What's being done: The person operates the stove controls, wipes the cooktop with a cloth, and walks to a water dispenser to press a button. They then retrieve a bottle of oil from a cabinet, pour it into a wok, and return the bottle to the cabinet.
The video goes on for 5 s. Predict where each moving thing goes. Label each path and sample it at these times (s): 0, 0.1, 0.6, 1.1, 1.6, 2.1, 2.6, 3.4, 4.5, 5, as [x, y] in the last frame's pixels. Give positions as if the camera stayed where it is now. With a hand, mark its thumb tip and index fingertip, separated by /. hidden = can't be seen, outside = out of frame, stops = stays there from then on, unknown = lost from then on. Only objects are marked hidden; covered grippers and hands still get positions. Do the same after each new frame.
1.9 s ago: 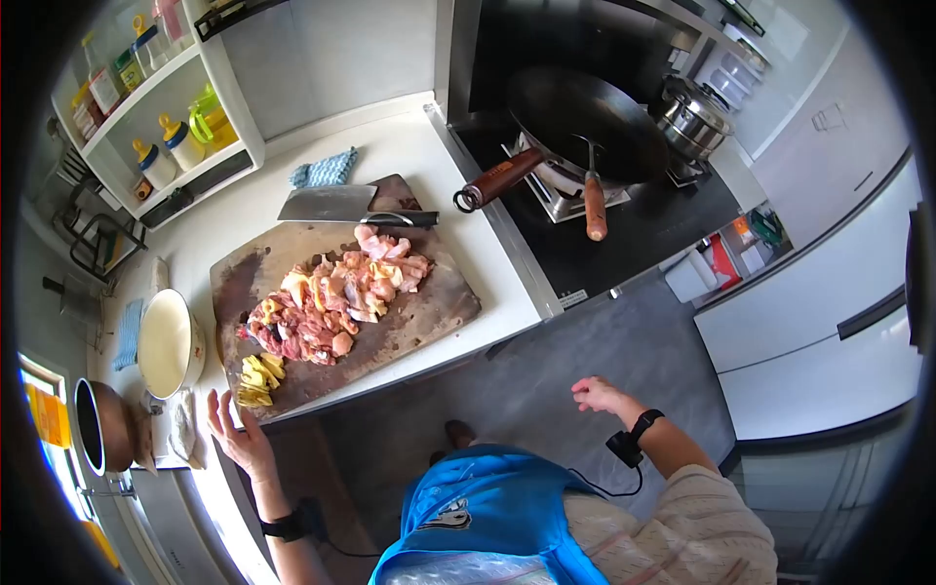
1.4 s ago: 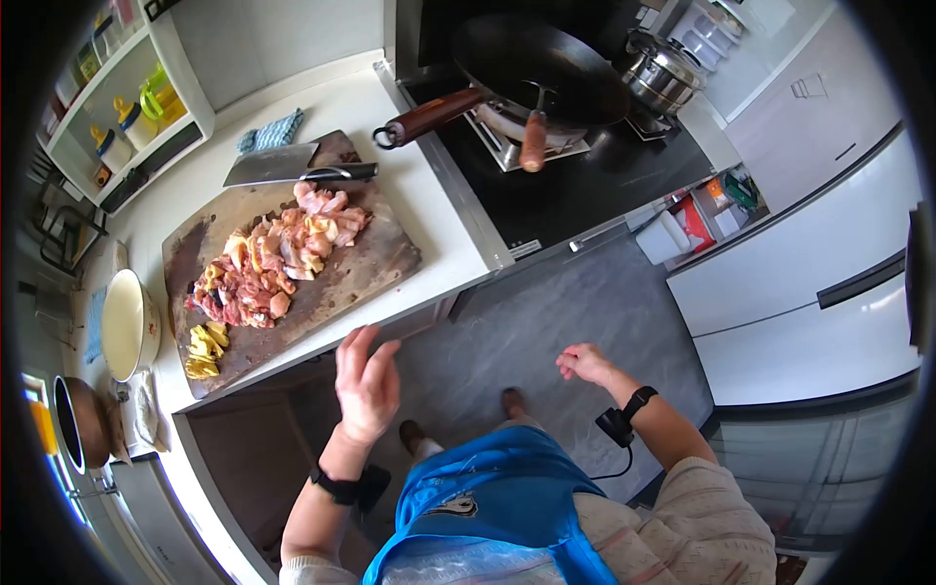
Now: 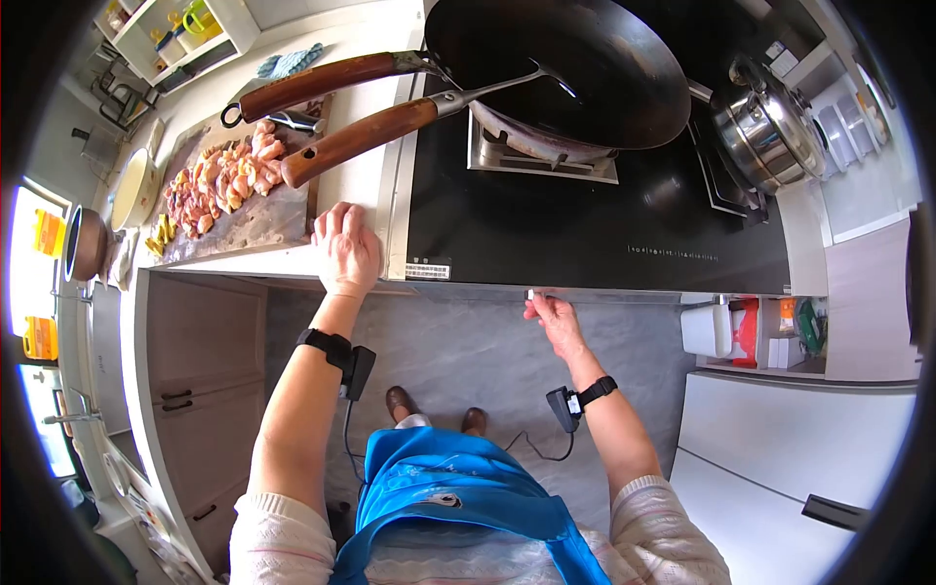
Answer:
right hand: [536, 296]/[526, 305] [531, 295]/[527, 303] [522, 299]/[543, 295] [523, 299]/[542, 303] [522, 298]/[539, 309] [525, 313]/[547, 306] [505, 316]/[521, 257] [510, 331]/[523, 271] stops

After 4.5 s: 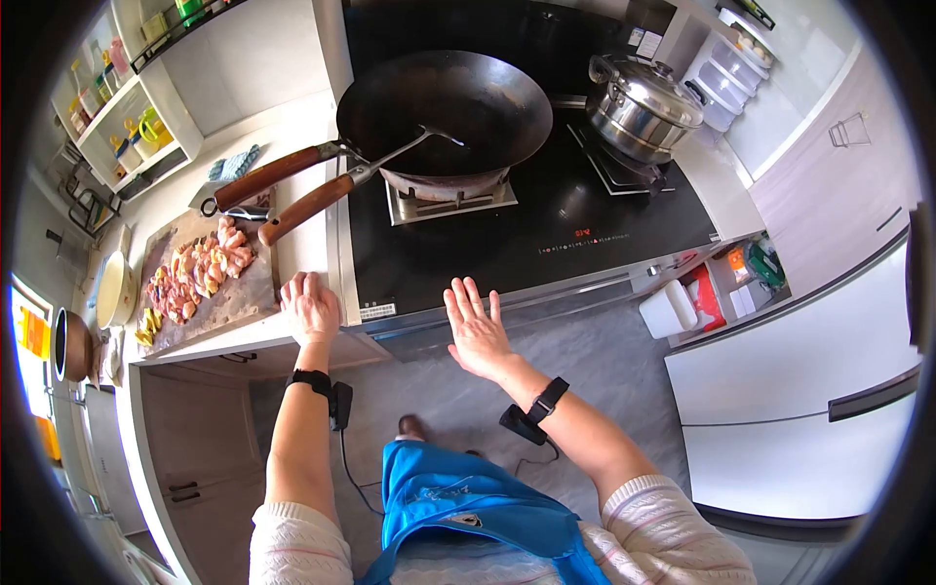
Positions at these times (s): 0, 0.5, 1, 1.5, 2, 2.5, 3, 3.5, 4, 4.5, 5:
right hand: [455, 342]/[450, 291] [453, 345]/[450, 290] [469, 341]/[457, 293] [514, 328]/[508, 283] [607, 277]/[601, 240] [562, 292]/[551, 255] [490, 301]/[489, 257] [469, 310]/[483, 257] [437, 339]/[445, 283] [503, 321]/[501, 272] [471, 314]/[460, 269]

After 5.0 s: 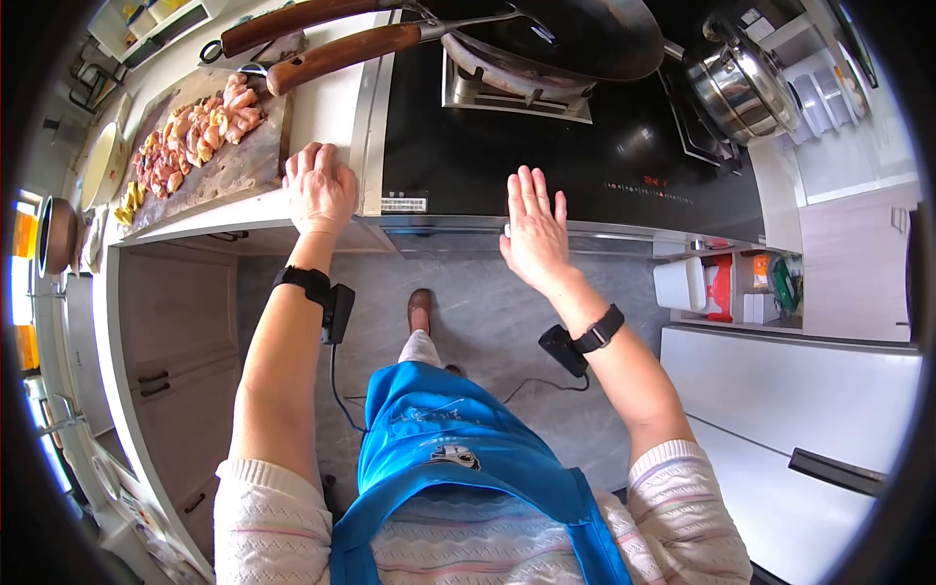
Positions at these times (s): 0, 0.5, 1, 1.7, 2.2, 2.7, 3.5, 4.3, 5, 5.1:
white cloth: [92, 241] [92, 241] [92, 241] [92, 241] [92, 241] [92, 241] [160, 292] [404, 131] [403, 149] [430, 157]
left hand: [338, 166]/[333, 148] [339, 164]/[334, 147] [338, 167]/[334, 149] [334, 175]/[328, 160] [345, 186]/[335, 163] [110, 257]/[109, 246] [154, 285]/[156, 277] [333, 176]/[336, 159] stops
right hand: [515, 233]/[517, 179] [517, 245]/[510, 195] [515, 266]/[514, 222] [521, 269]/[518, 258] [391, 303]/[387, 279] [271, 282]/[275, 266] [205, 306]/[211, 277] [382, 161]/[387, 128] [394, 184]/[389, 150] [425, 192]/[422, 161]

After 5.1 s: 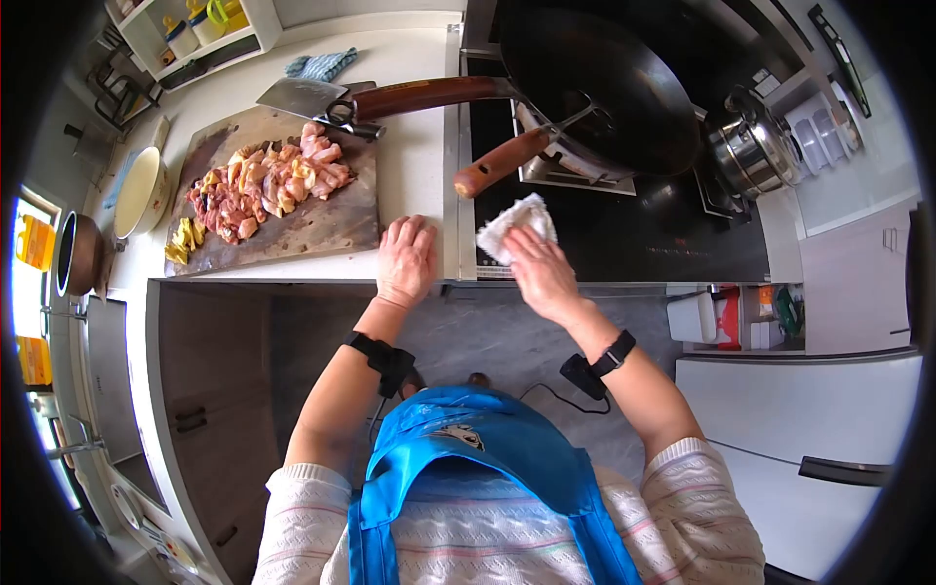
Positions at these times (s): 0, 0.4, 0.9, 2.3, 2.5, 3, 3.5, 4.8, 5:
white cloth: [516, 230] [534, 195] [550, 285] [595, 196] [517, 211] [617, 241] [517, 217] [471, 252] [498, 327]
right hand: [515, 262]/[511, 233] [519, 221]/[524, 199] [572, 265]/[566, 254] [591, 206]/[591, 202] [518, 227]/[518, 220] [616, 241]/[619, 235] [518, 233]/[517, 225] [476, 271]/[471, 266] [509, 320]/[501, 313]

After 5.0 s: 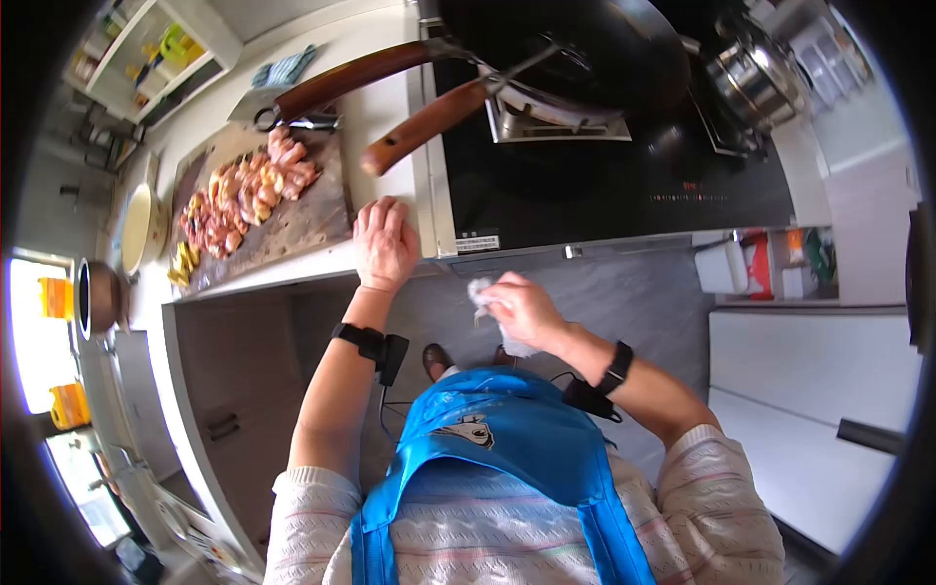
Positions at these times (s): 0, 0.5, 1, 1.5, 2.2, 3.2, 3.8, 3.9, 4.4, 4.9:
white cloth: [487, 303] [552, 189] [553, 231] [552, 277] [699, 304] [780, 198] [770, 207] [772, 202] [761, 201] [746, 196]
right hand: [496, 294]/[486, 288] [552, 210]/[552, 202] [559, 257]/[555, 212] [561, 278]/[553, 251] [706, 288]/[705, 276] [781, 165]/[780, 165] [767, 188]/[767, 184] [770, 176]/[770, 173] [759, 177]/[757, 173] [739, 180]/[737, 174]

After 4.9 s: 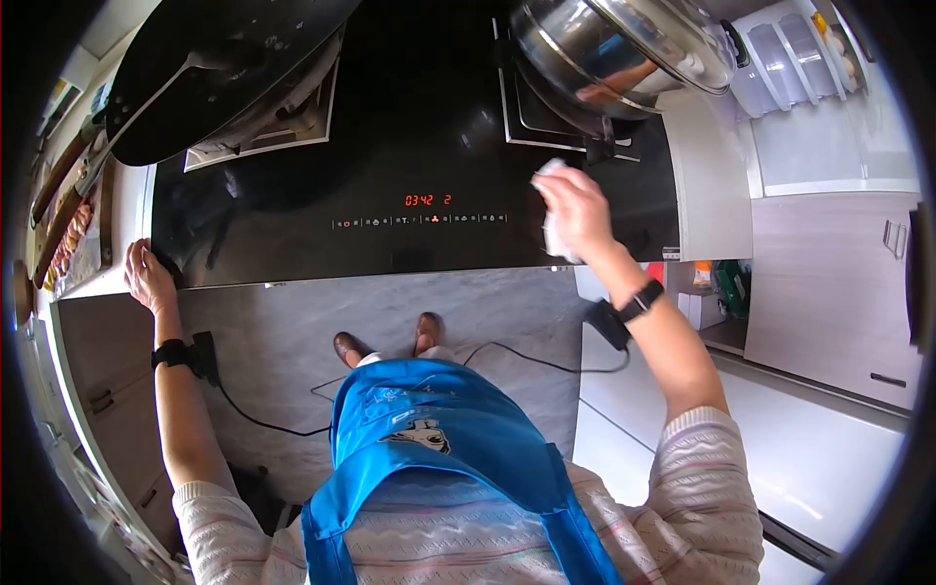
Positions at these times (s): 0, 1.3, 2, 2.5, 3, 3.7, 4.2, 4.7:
white cloth: [554, 216] [500, 285] [300, 297] [201, 347] [218, 391] [225, 355] [352, 270] [597, 270]
left hand: [143, 249]/[141, 238] [148, 250]/[147, 234] [149, 254]/[146, 238] [136, 330]/[131, 315] [188, 382]/[201, 372] [190, 360]/[200, 348] [288, 355]/[295, 346] [361, 340]/[360, 324]
right hand: [546, 190]/[541, 180] [523, 240]/[522, 234] [297, 251]/[299, 245] [184, 313]/[182, 309] [205, 349]/[199, 345] [216, 341]/[198, 314] [361, 277]/[354, 262] [606, 254]/[612, 242]

